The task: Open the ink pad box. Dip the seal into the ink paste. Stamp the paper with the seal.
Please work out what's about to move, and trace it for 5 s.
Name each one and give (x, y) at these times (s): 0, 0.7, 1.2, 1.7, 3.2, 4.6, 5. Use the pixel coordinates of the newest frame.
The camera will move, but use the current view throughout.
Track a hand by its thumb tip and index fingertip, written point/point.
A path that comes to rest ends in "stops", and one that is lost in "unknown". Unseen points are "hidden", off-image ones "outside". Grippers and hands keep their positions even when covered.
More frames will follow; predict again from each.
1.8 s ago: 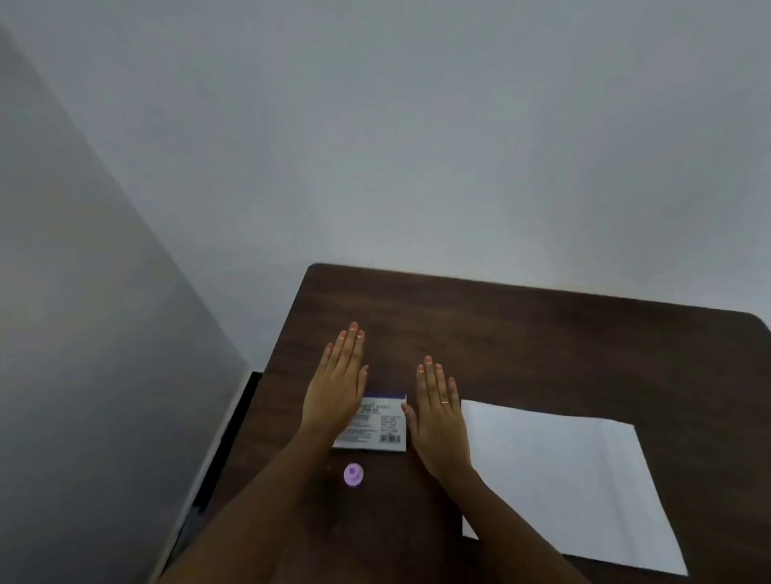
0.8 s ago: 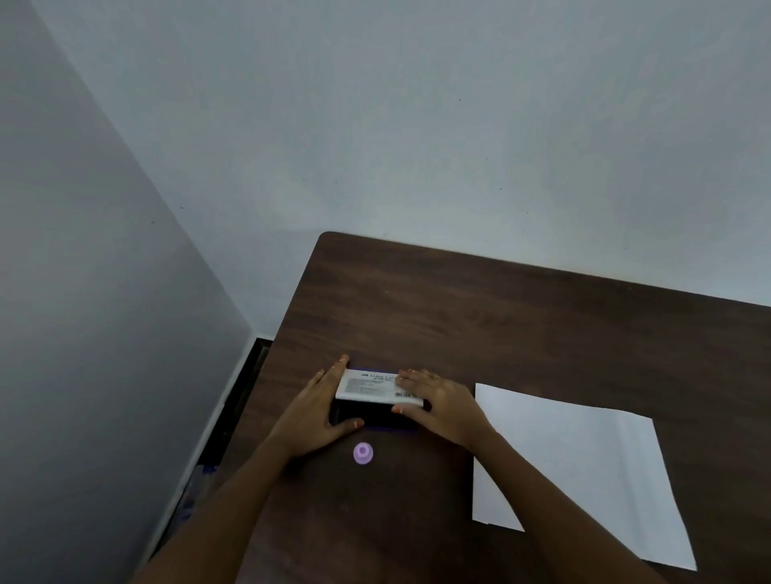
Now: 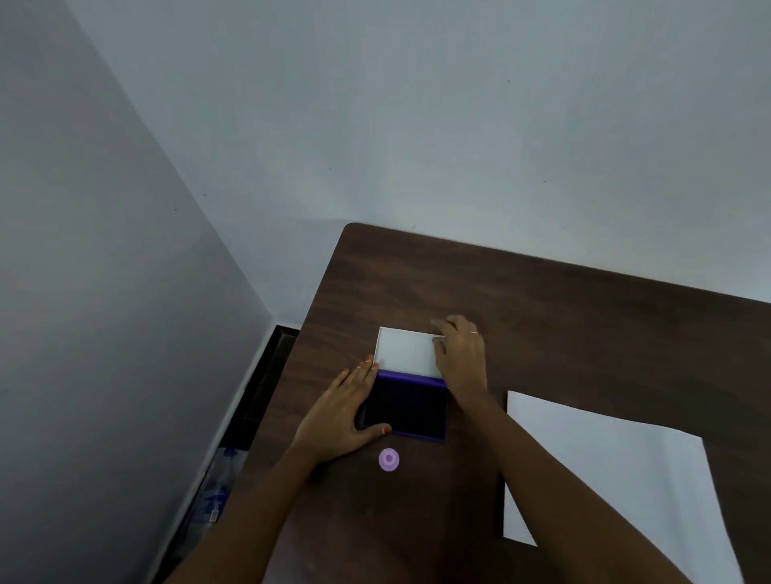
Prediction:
small lilac seal stamp: (389, 459) (389, 464) (411, 440) (445, 419) (382, 396) (499, 377) (683, 415)
round yellow smiley seal lid: hidden hidden (398, 439) (382, 447) (387, 466) stops
left hand: (391, 422)/(375, 358) (352, 436)/(359, 413) (406, 452)/(403, 426) (386, 449)/(387, 429) (394, 431)/(369, 375) (432, 395)/(427, 363) (650, 471)/(639, 426)
right hand: (439, 337)/(437, 323) (382, 464)/(380, 440) (414, 434)/(406, 426) (445, 430)/(433, 412) (381, 392)/(381, 375) (507, 377)/(503, 368) (683, 410)/(685, 402)

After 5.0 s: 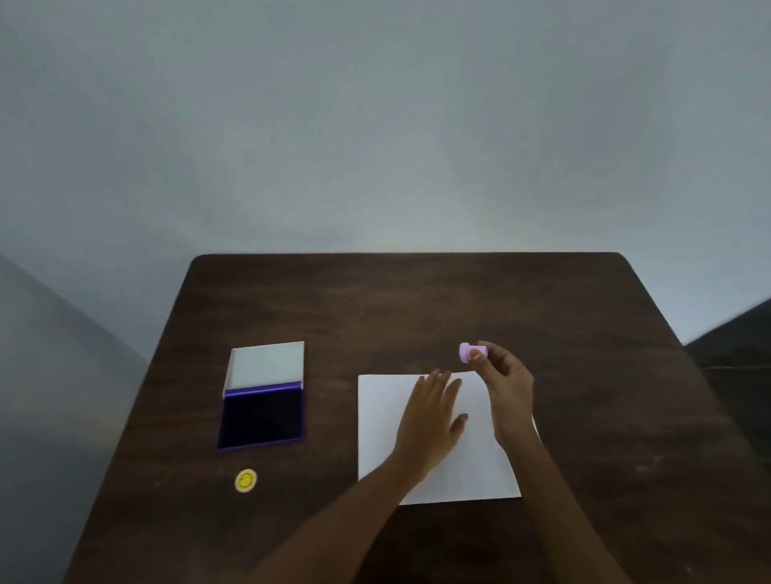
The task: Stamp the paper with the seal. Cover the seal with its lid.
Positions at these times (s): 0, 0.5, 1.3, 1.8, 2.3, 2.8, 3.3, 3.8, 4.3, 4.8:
small lilac seal stamp: (472, 353) (548, 363) (514, 375) (514, 377) (515, 378) (557, 369) (556, 370) (554, 359) (407, 366) (288, 428)
left hand: (470, 408)/(460, 373) (529, 429)/(498, 374) (531, 431)/(498, 381) (530, 429)/(499, 379) (531, 429)/(499, 379) (529, 430)/(497, 375) (527, 430)/(496, 375) (517, 414)/(488, 364) (357, 401)/(341, 363) (245, 470)/(230, 436)
right hand: (470, 349)/(475, 342) (547, 359)/(552, 354) (513, 374)/(514, 367) (510, 379)/(515, 369) (511, 379)/(515, 367) (561, 368)/(555, 365) (560, 367)/(548, 366) (560, 357)/(553, 354) (412, 363)/(404, 360) (286, 425)/(285, 416)

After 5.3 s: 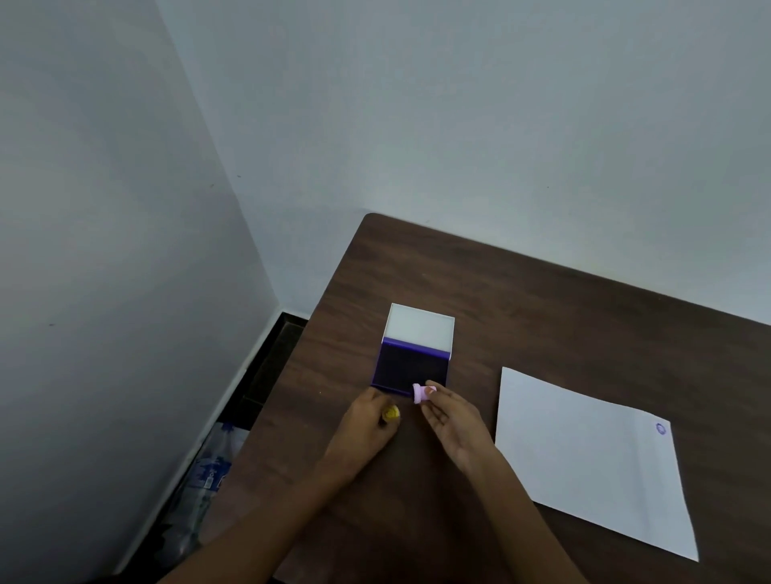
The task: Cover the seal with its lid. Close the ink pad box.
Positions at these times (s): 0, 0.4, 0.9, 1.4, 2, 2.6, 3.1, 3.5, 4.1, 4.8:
purple ink pad box with white hinged lid: (416, 349) (416, 349) (416, 349) (416, 349) (416, 349) (416, 352) (418, 351) (417, 355) (413, 365) (413, 369)
small lilac seal stamp: (423, 393) (415, 390) (412, 391) (409, 392) (397, 416) stops
round yellow smiley seal lid: (392, 413) (398, 399) (401, 394) (399, 396) hidden hidden hidden hidden hidden hidden
left hand: (397, 413)/(396, 399) (397, 399)/(404, 393) (403, 397)/(407, 387) (397, 392)/(395, 383) (355, 368)/(361, 365) (390, 332)/(378, 316) (401, 319)/(381, 305) (389, 320)/(384, 303) (378, 380)/(379, 365) (387, 373)/(381, 350)
right hand: (426, 391)/(422, 382) (422, 388)/(417, 380) (401, 390)/(408, 379) (404, 390)/(411, 378) (390, 418)/(393, 402) (444, 341)/(463, 329) (446, 338)/(457, 317) (455, 337)/(465, 319) (445, 396)/(443, 373) (442, 394)/(444, 369)

